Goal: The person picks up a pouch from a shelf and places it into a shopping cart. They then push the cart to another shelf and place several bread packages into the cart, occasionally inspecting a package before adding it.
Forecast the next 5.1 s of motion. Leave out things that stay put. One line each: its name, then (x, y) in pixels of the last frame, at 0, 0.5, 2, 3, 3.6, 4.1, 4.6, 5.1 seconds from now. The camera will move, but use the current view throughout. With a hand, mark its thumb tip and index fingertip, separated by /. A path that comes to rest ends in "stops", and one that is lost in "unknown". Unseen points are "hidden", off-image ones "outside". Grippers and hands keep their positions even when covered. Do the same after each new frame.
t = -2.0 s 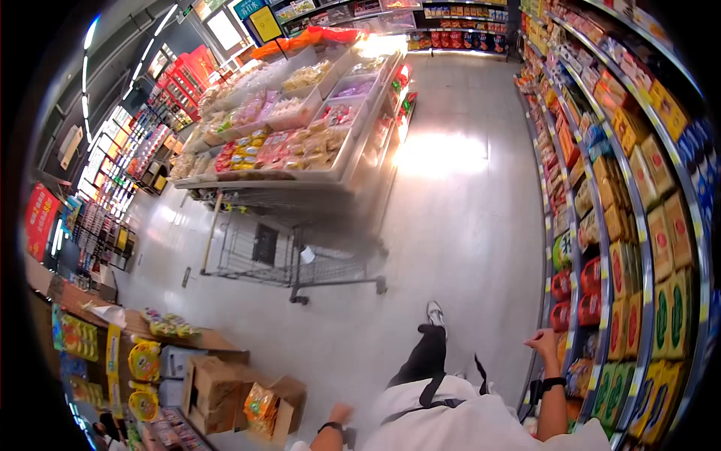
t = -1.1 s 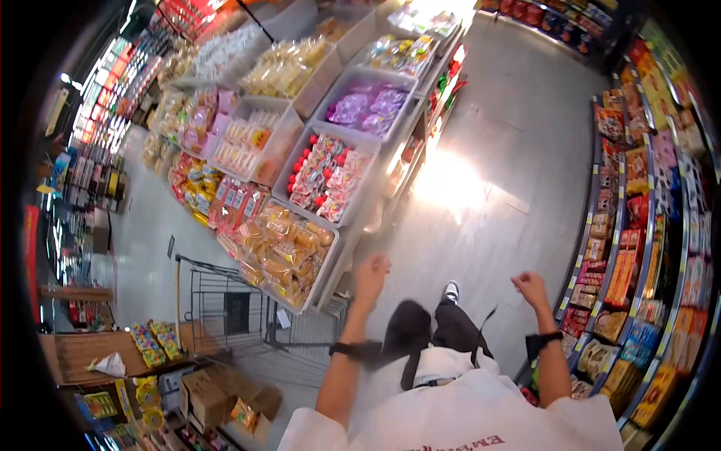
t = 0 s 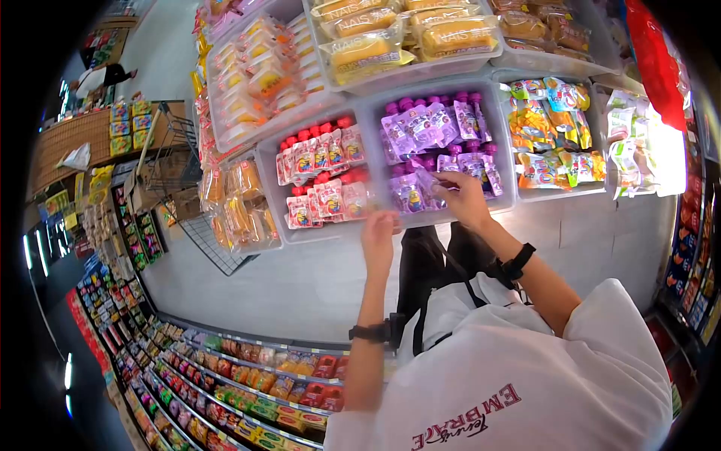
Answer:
metal wire shopping cart: (201, 209) (201, 209) (201, 209) (201, 209) (215, 189) (198, 227) (197, 279) (209, 296)
purple drink pouch: (428, 186) (439, 250) hidden hidden hidden hidden hidden hidden
left hand: (390, 215)/(392, 210) (427, 257)/(415, 238) (227, 271)/(227, 267) (154, 233)/(154, 231) (146, 167)/(145, 160) (150, 236)/(152, 228) (157, 272)/(156, 271) (168, 290)/(168, 286)
right hand: (435, 188)/(433, 176) (453, 253)/(449, 230) (341, 285)/(345, 285) (216, 282)/(220, 283) (185, 297)/(187, 298) (167, 284)/(170, 284) (166, 305)/(171, 313) (184, 323)/(188, 326)

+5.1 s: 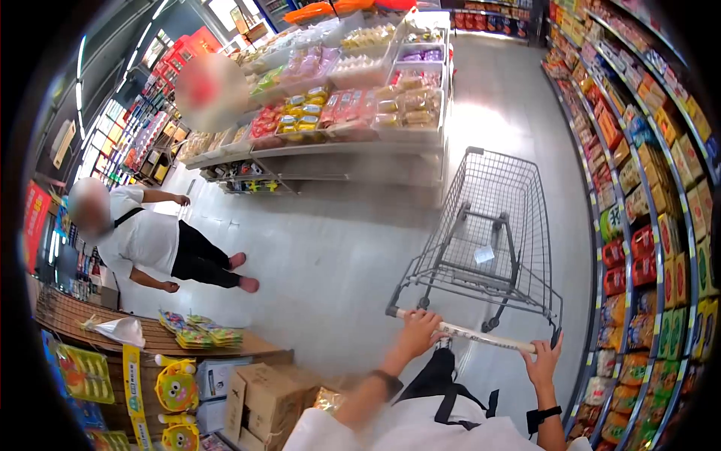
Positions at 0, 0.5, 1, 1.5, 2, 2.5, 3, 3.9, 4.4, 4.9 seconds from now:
metal wire shopping cart: (487, 242) (500, 197) (498, 169) (506, 175) (511, 172) (508, 166) (502, 155) (488, 143) (487, 168) (486, 172)
left hand: (445, 331)/(439, 320) (477, 268)/(470, 256) (490, 299)/(481, 292) (500, 371)/(498, 375) (500, 287)/(491, 288) (532, 216)/(522, 235) (537, 213)/(531, 215) (538, 188)/(530, 195) (543, 196)/(530, 197) (550, 187)/(552, 194)
right hand: (524, 349)/(533, 343) (555, 281)/(557, 273) (570, 229)/(563, 213) (579, 225)/(575, 214) (603, 247)/(607, 247) (615, 231)/(616, 235) (613, 193)/(614, 193) (506, 86)/(493, 75) (514, 121)/(499, 120) (496, 110)/(489, 109)

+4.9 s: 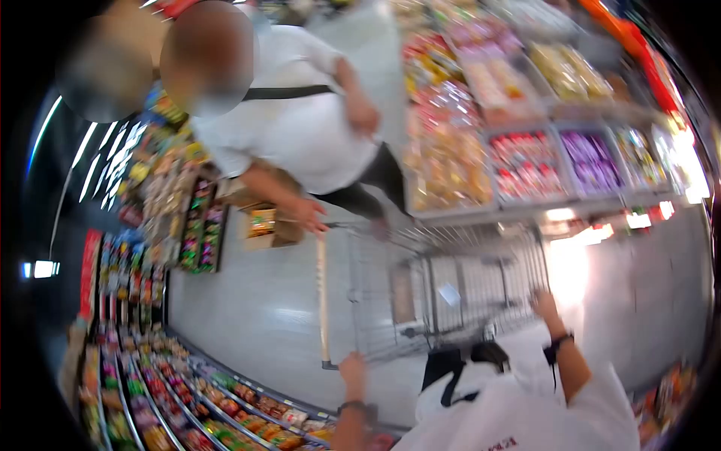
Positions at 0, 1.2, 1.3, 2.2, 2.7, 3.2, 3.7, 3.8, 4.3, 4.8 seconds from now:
metal wire shopping cart: (434, 291) (436, 295) (434, 290) (451, 286) (442, 283) stops
left hand: (360, 352)/(356, 354) (362, 354)/(358, 356) (363, 353)/(359, 352) (376, 355)/(372, 353) (409, 368)/(396, 357) (458, 381)/(453, 381) (451, 347)/(444, 345) (450, 348)/(444, 347) (436, 348)/(435, 346) (372, 377)/(364, 374)
right hand: (528, 298)/(532, 287) (524, 351)/(526, 327) (526, 343)/(529, 317) (546, 381)/(547, 379) (579, 362)/(582, 365) (584, 357)/(588, 355) (603, 337)/(603, 340) (601, 338)/(601, 340) (595, 333)/(596, 334) (549, 337)/(547, 339)

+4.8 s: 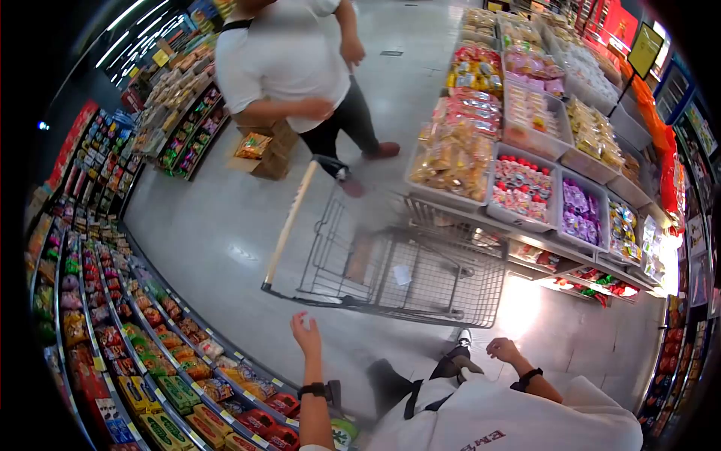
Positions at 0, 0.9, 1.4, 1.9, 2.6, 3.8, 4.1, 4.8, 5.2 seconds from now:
metal wire shopping cart: (394, 259) (397, 266) (365, 281) (306, 286) (290, 231) (345, 128) (367, 106) (407, 67) (423, 53)
left hand: (312, 317)/(305, 312) (279, 221)/(287, 221) (237, 248)/(241, 252) (200, 254)/(202, 252) (181, 246)/(183, 241) (269, 119)/(267, 122) (303, 91)/(297, 93) (372, 38)/(365, 39) (392, 20)/(389, 22)
right hand: (490, 346)/(488, 347) (253, 267)/(274, 254) (235, 288)/(241, 293) (200, 317)/(202, 317) (208, 285)/(211, 284) (302, 123)/(310, 119) (341, 88)/(344, 83) (406, 37)/(408, 34) (426, 30)/(427, 33)

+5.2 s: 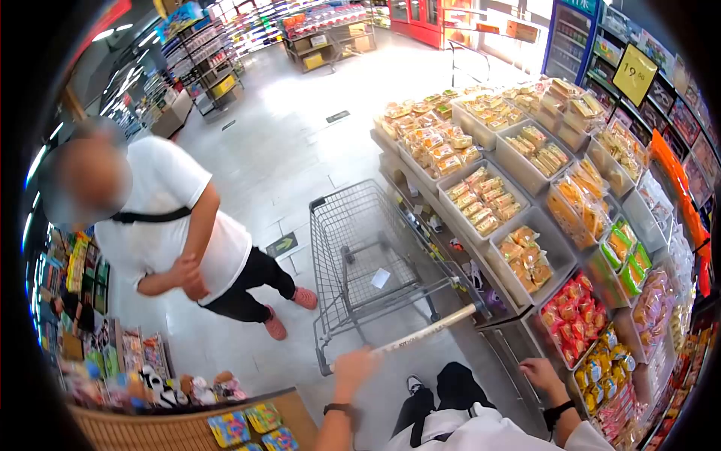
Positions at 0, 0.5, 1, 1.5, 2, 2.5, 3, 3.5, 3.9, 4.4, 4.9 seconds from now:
metal wire shopping cart: (377, 268) (337, 184) (304, 148) (302, 119) (320, 92) (354, 76) (367, 80) (374, 81) (379, 80) (378, 86) (374, 80)
wrapped yellow sandwich bread: hidden hidden (387, 136) (387, 136) (387, 136) (387, 136) (387, 136) (387, 136) (387, 136) (377, 133) (372, 123)
left hand: (383, 354)/(368, 353) (348, 235)/(338, 231) (321, 174)/(314, 176) (295, 145)/(290, 145) (300, 118)/(298, 116) (319, 95)/(318, 92) (330, 92)/(332, 90) (328, 92)/(331, 89) (328, 91)/(332, 90) (325, 84)/(333, 85) (328, 79)/(332, 80)
right hand: (522, 365)/(521, 364) (448, 247)/(447, 245) (360, 167)/(361, 159) (326, 128)/(329, 115) (328, 108)/(329, 104) (337, 94)/(340, 92) (337, 98)/(342, 96) (334, 96)/(339, 95) (339, 95)/(343, 94) (366, 104)/(378, 99) (363, 91)/(364, 93)

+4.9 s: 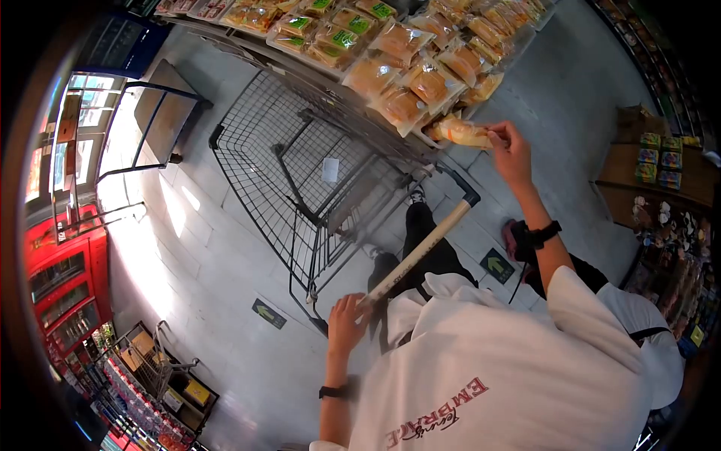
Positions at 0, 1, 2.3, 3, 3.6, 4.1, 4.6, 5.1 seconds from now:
wrapped yellow sandwich bread: (460, 132) (316, 211) (332, 193) stops
clear-wrapped golden bread: (464, 63) (462, 65) (319, 146) (305, 162) stops
clear-wrapped square bread: (400, 41) (400, 41) (400, 41) (400, 41) (391, 57) (320, 107) (292, 95) (292, 95)
bunch of wrapped bread buns: (417, 96) (417, 96) (417, 96) (440, 86) (425, 98) (300, 170) (315, 147) (315, 147)
bunch of wrapped brown bread slices: hidden hidden hidden hidden hidden (399, 63) (415, 40) (404, 50)
left hand: (368, 305)/(362, 294) (310, 201)/(304, 209) (343, 112)/(319, 109) (430, 71)/(403, 45) (432, 104)/(403, 78) (332, 149)/(310, 141) (401, 60)/(372, 61) (402, 61)/(374, 81)
right hand: (489, 129)/(490, 128) (436, 92)/(461, 64) (472, 84)/(491, 53) (472, 73)/(475, 54) (437, 91)/(441, 63) (443, 94)/(449, 75) (442, 37)/(449, 12) (429, 41)/(430, 22)

